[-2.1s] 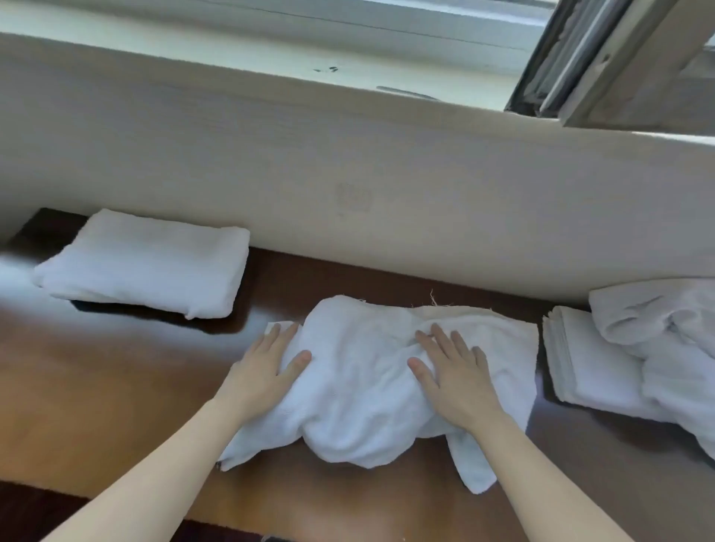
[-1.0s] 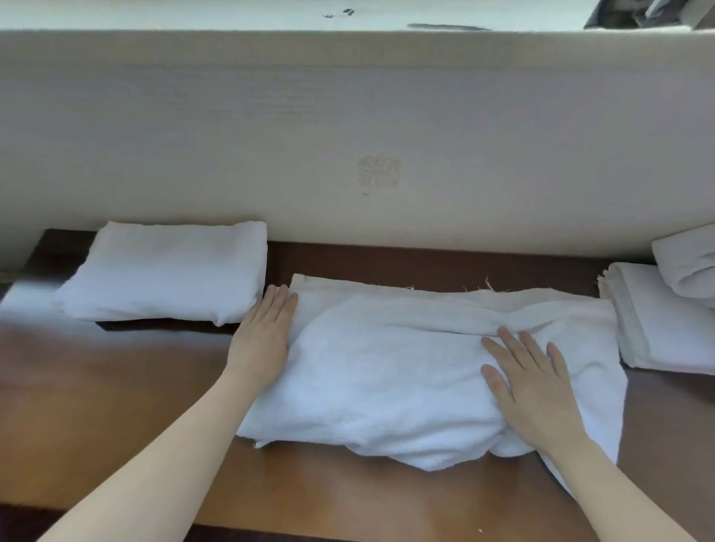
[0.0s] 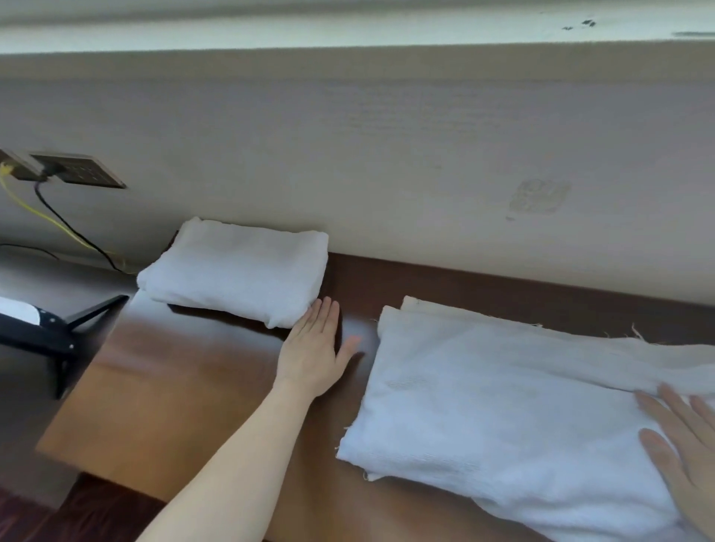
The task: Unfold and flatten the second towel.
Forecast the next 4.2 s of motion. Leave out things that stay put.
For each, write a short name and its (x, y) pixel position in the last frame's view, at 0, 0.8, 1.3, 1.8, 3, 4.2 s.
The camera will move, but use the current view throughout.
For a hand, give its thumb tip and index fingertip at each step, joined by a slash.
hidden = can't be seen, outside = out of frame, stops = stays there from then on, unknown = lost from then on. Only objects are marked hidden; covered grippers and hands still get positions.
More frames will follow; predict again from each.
large white towel with frayed edges: hidden (562, 429) (555, 437) (581, 373) outside (521, 448)

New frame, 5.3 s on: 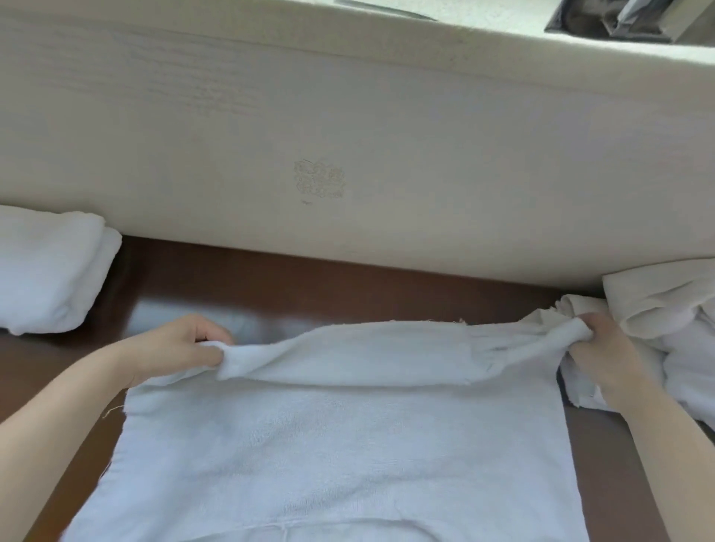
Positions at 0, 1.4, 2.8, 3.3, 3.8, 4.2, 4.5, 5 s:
large white towel with frayed edges: (341, 441) (308, 486) (349, 474) (320, 448) (312, 428) (306, 417) (300, 422) (299, 439)
left hand: (222, 364)/(233, 374) (218, 353)/(217, 373) (335, 304)/(327, 294) (279, 303)/(258, 296) (214, 258)/(215, 260) (209, 241)/(198, 238) (221, 305)/(231, 304) (227, 350)/(217, 338)
right hand: (576, 345)/(565, 327) (366, 395)/(369, 393) (381, 423)/(386, 427) (373, 394)/(374, 393) (373, 376)/(373, 373) (375, 360)/(377, 359) (364, 342)/(367, 344) (363, 369)/(387, 349)

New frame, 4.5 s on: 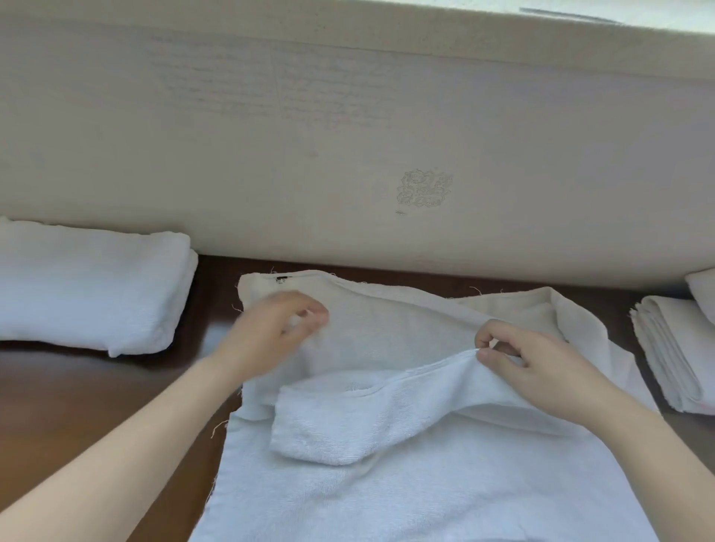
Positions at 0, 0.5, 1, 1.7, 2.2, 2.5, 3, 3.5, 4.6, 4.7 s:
large white towel with frayed edges: (419, 436) (431, 453) (441, 447) (446, 416) (435, 408) (432, 407) (427, 418) (442, 403) (436, 390) (430, 388)
left hand: (330, 318)/(328, 317) (335, 364)/(331, 352) (315, 318)/(295, 307) (284, 269)/(281, 271) (277, 270)/(277, 273) (279, 287)/(274, 284) (203, 286)/(210, 270) (239, 250)/(242, 238) (349, 302)/(332, 276) (349, 301)/(328, 270)
right hand: (478, 350)/(479, 352) (497, 377)/(503, 356) (561, 395)/(595, 386) (623, 342)/(650, 325) (611, 296)/(635, 305) (616, 311)/(625, 318) unknown

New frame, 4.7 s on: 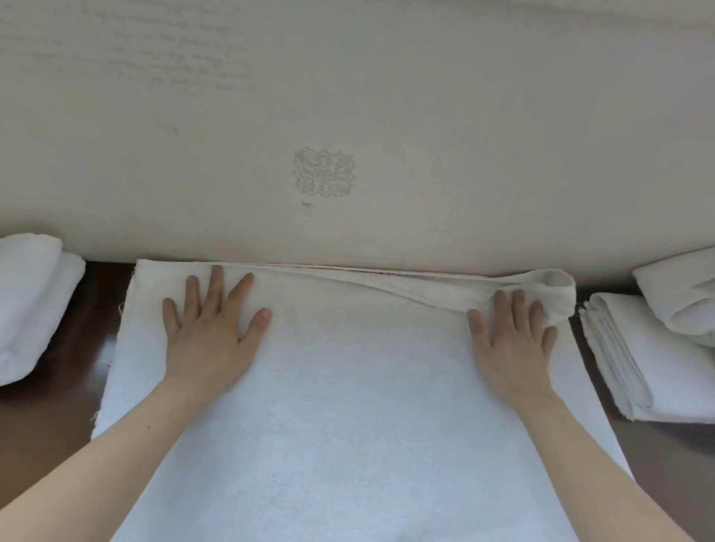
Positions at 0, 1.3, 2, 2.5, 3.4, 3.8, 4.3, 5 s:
large white towel with frayed edges: (357, 408) (363, 479) outside outside outside outside outside outside
left hand: (261, 310)/(244, 275) (245, 441)/(243, 386) outside outside outside outside outside outside
right hand: (475, 313)/(499, 292) (494, 442)/(513, 394) outside outside outside outside outside outside

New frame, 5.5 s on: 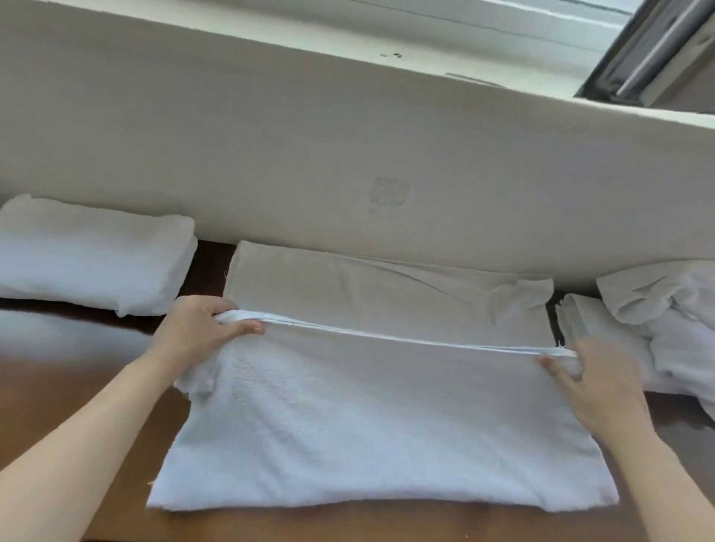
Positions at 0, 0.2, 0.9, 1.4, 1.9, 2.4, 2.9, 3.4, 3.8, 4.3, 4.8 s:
large white towel with frayed edges: (391, 386) (386, 368) (388, 353) (387, 345) (396, 338) (391, 346) (387, 352) (360, 405) (339, 400) (369, 397) (377, 392)
left hand: (264, 327)/(246, 329) (269, 283)/(238, 301) (293, 245)/(259, 265) (288, 247)/(269, 261) (285, 269)/(275, 257) (295, 278)/(279, 252) (336, 328)/(324, 293) (313, 383)/(304, 341) (450, 375)/(441, 336) (477, 387)/(467, 345) (491, 369)/(475, 328)
right hand: (547, 347)/(573, 364) (540, 307)/(563, 321) (501, 260)/(516, 267) (507, 256)/(526, 269) (490, 268)/(506, 272) (449, 295)/(454, 272) (463, 319)/(478, 295) (458, 375)/(475, 347) (538, 351)/(556, 343) (530, 321)/(552, 310) (557, 341)/(553, 322)

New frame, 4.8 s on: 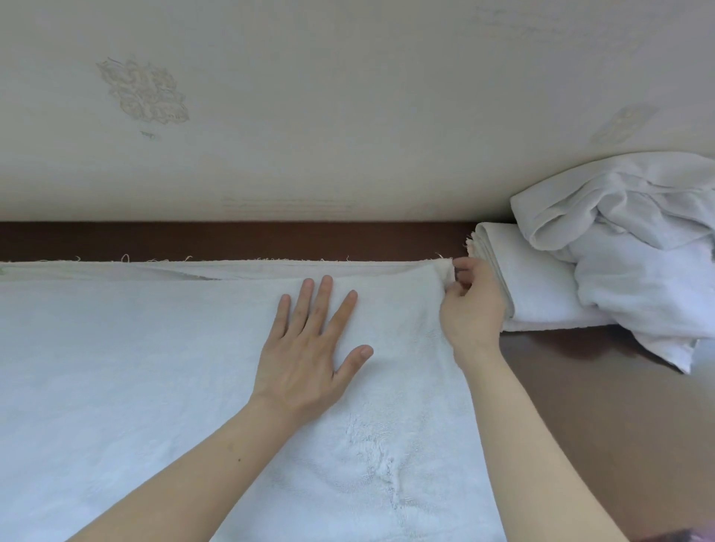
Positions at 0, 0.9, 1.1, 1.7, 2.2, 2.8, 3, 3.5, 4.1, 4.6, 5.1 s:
large white towel with frayed edges: (207, 402) (208, 393) (204, 394) (207, 403) (196, 393) (186, 398) (183, 396) (201, 400) (200, 395) (209, 387) (206, 380)
left hand: (365, 342)/(349, 287) (357, 344)/(347, 297) (356, 343)/(342, 298) (354, 344)/(340, 304) (353, 346)/(347, 319) (349, 341)/(350, 317) (347, 339)/(345, 306) (350, 331)/(338, 291) (265, 277)/(241, 292) (263, 267)/(225, 280) (243, 280)/(212, 293)
right hand: (460, 286)/(455, 263) (442, 264)/(440, 261) (437, 264)/(444, 262) (440, 254)/(439, 253) (301, 274)/(274, 278) (292, 276)/(285, 231) (298, 267)/(303, 240) (409, 273)/(420, 248) (435, 273)/(442, 272) (454, 267)/(454, 263) (455, 322)/(454, 313)

